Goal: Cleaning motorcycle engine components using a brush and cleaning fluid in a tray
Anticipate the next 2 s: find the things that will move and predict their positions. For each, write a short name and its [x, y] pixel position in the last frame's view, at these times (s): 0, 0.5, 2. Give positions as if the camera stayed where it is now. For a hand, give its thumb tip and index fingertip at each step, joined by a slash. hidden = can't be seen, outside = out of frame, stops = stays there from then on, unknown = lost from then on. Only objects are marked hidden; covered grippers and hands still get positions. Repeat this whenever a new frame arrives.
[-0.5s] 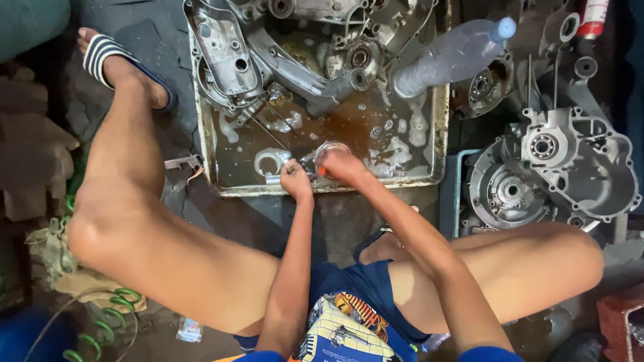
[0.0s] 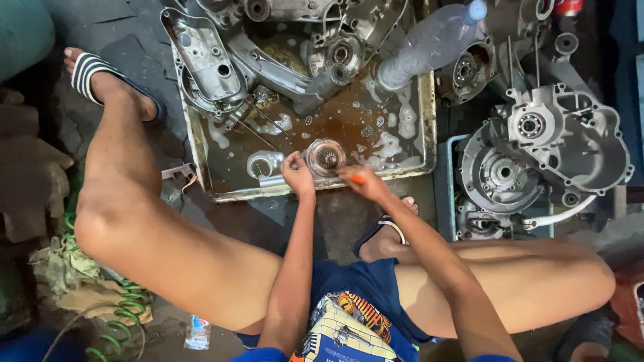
orange-handled brush: [348, 175] [363, 158] [362, 166]
left hand: [298, 156]/[297, 153] [304, 158]/[304, 155] [326, 158]/[325, 153]
right hand: [345, 182]/[338, 178] [351, 152]/[351, 151] [346, 162]/[346, 160]

